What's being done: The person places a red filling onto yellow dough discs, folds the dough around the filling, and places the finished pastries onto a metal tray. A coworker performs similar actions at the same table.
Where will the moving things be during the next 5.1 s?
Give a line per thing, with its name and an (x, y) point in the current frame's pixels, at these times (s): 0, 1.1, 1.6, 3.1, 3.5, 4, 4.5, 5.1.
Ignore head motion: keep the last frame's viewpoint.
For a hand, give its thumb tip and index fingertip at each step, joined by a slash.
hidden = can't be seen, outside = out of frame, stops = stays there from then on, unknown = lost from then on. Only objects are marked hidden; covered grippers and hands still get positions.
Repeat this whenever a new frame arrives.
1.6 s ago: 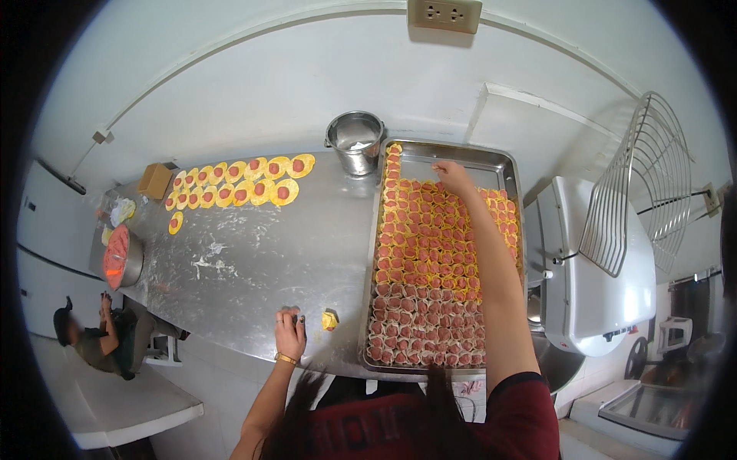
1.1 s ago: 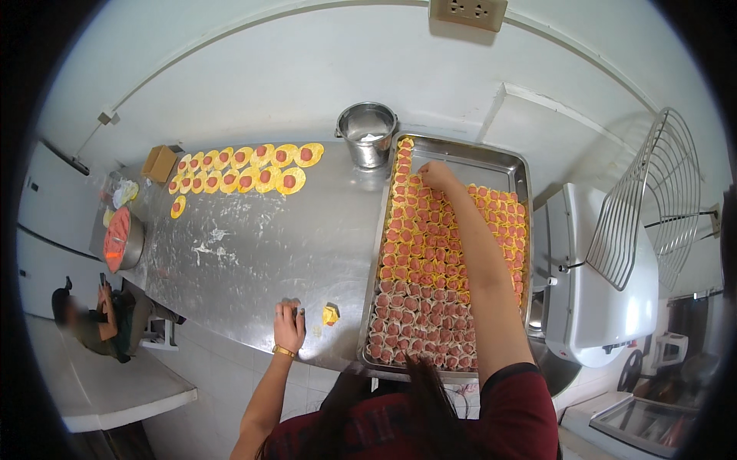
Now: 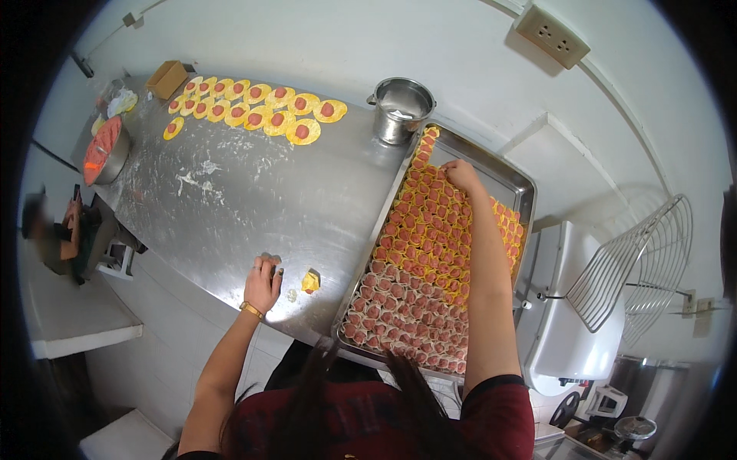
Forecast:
right hand: (447, 171)/(442, 170) (464, 178)/(468, 184) (468, 179)/(469, 184) (480, 180)/(486, 190) (489, 187)/(494, 199) (496, 190)/(502, 198) (503, 191)/(508, 197) (509, 195)/(513, 206)

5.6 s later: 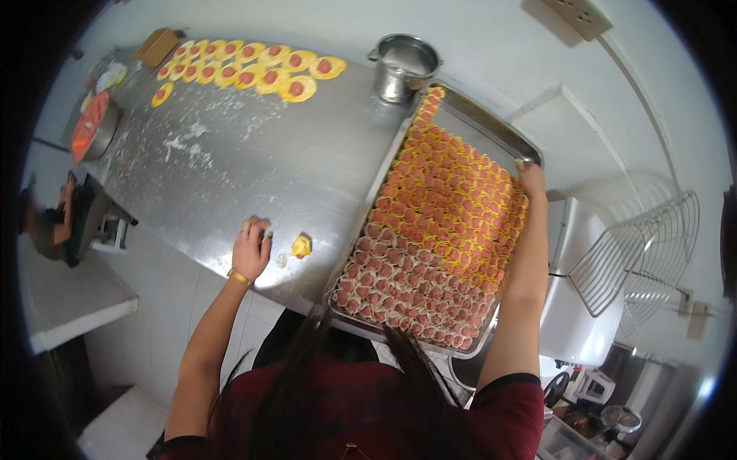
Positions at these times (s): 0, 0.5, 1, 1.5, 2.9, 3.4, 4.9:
folded yellow dumpling with red filling: (302, 245) (307, 240) (312, 234) (308, 219) (321, 223) (545, 173) (542, 178)
left hand: (266, 237)/(266, 225) (262, 242)/(260, 230) (256, 248)/(254, 237) (253, 244)/(250, 234) (313, 214)/(329, 208) (269, 236)/(278, 231) (298, 272)/(301, 266)
right hand: (513, 159)/(517, 165) (300, 267)/(283, 263) (312, 238)/(292, 233) (315, 227)/(295, 219) (321, 227)/(317, 211) (549, 176)/(548, 168) (553, 189)/(551, 183)

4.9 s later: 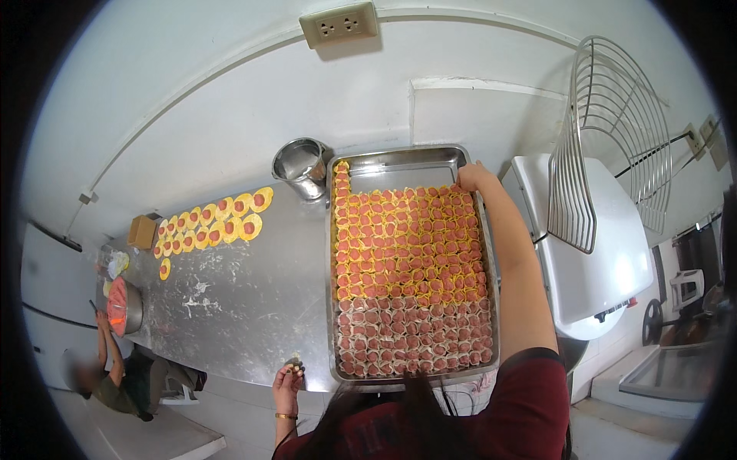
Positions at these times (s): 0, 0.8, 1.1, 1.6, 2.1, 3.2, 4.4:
yellow dough disc with red filling: (165, 269) (165, 269) (165, 269) (165, 269) (165, 269) (303, 324) (305, 331)
left hand: (291, 372)/(292, 368) (277, 375)/(279, 370) (254, 382)/(258, 378) (176, 328)/(179, 328) (158, 284)/(159, 288) (248, 337)/(254, 329) (249, 348)/(250, 342)
right hand: (463, 190)/(462, 184) (458, 188)/(450, 186) (445, 193)/(428, 184) (297, 310)/(294, 302) (253, 338)/(244, 327) (265, 333)/(266, 331) (269, 347)/(268, 337)

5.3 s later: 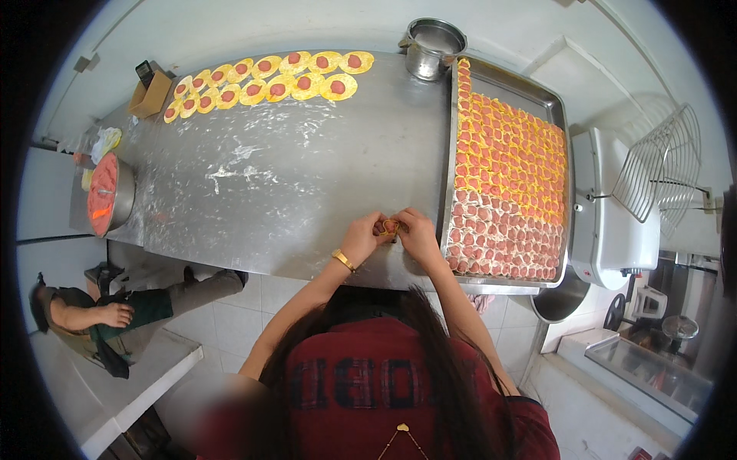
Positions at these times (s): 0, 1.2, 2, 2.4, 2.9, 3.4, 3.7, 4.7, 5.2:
yellow dough disc with red filling: (390, 227) (395, 224) (400, 220) (401, 213) (406, 215) (410, 228) (399, 226) (487, 167) (475, 91)
yellow dough disc with red filling: (172, 112) (172, 112) (172, 112) (172, 112) (172, 112) (172, 112) (172, 112) (187, 129) (309, 211)
left hand: (390, 236)/(387, 221) (392, 229)/(386, 222) (387, 222)/(385, 212) (389, 220)/(386, 210) (365, 214)/(363, 202) (180, 183)/(180, 182) (162, 146)/(162, 148) (173, 132)/(178, 127) (295, 205)/(303, 198)
right hand: (400, 230)/(394, 217) (408, 225)/(399, 210) (403, 222)/(400, 208) (401, 217)/(396, 203) (387, 224)/(389, 198) (356, 232)/(356, 217) (340, 224)/(345, 204) (462, 137)/(469, 124) (499, 78)/(493, 71)

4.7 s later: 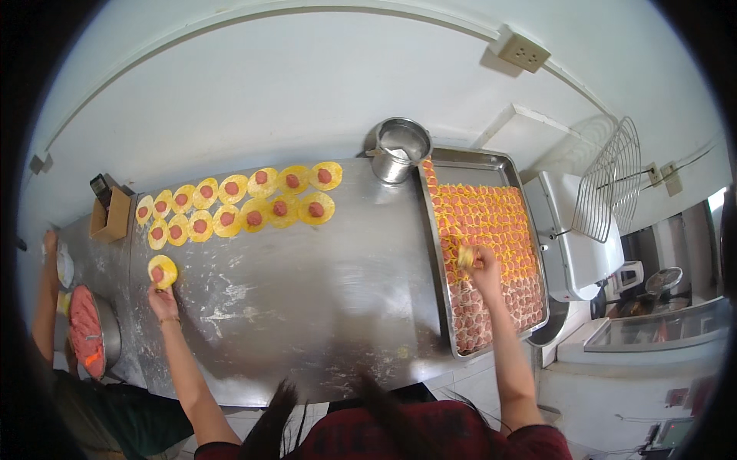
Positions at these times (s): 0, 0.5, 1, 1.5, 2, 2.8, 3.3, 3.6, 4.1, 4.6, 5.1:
yellow dough disc with red filling: (466, 258) (467, 175) (462, 184) (457, 190) (458, 195) hidden hidden hidden hidden hidden hidden
yellow dough disc with red filling: (161, 273) (341, 363) (378, 363) (387, 372) (392, 380) (393, 384) (376, 354) (377, 356) (378, 357) (381, 357) (395, 358)
left hand: (151, 284)/(154, 275) (340, 372)/(341, 361) (384, 373)/(383, 361) (391, 382)/(390, 372) (394, 391)/(393, 382) (394, 396)/(391, 385) (370, 380)/(370, 365) (370, 375)/(367, 367) (367, 376)/(366, 365) (379, 374)/(375, 369) (391, 380)/(387, 375)
right hand: (461, 262)/(465, 248) (470, 177)/(464, 170) (468, 189)/(459, 184) (462, 190)/(455, 189) (464, 198)/(453, 193) (458, 196)/(451, 195) (406, 347)/(393, 341) (393, 359)/(390, 355) (398, 364)/(392, 357) (395, 369)/(390, 359) (406, 368)/(401, 355)

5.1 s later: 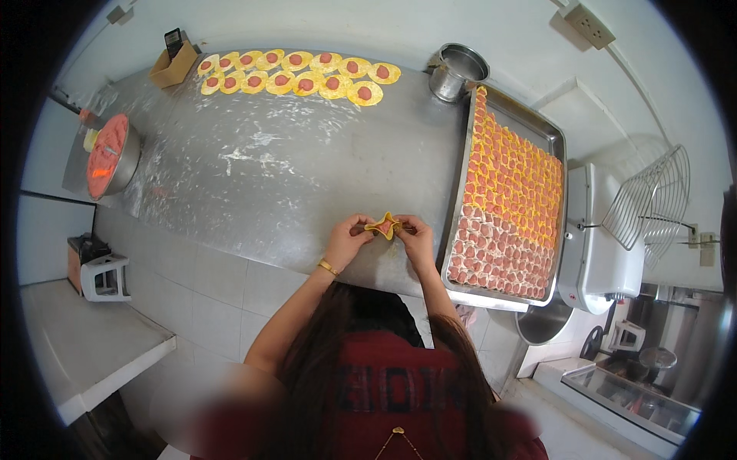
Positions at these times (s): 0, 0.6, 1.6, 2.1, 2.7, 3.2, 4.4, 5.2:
yellow dough disc with red filling: (386, 225) (388, 237) (393, 233) (398, 230) (400, 228) (406, 218) (516, 116) hidden
left hand: (372, 233)/(371, 225) (385, 243)/(382, 227) (390, 239)/(389, 227) (392, 237)/(392, 226) (394, 233)/(395, 221) (395, 224)/(393, 214) (387, 260)/(385, 252) (236, 143)/(237, 149)
right hand: (392, 233)/(393, 217) (399, 238)/(394, 224) (404, 240)/(396, 222) (405, 234)/(403, 218) (405, 233)/(403, 217) (415, 227)/(409, 208) (519, 120)/(513, 114) (521, 131)/(518, 115)

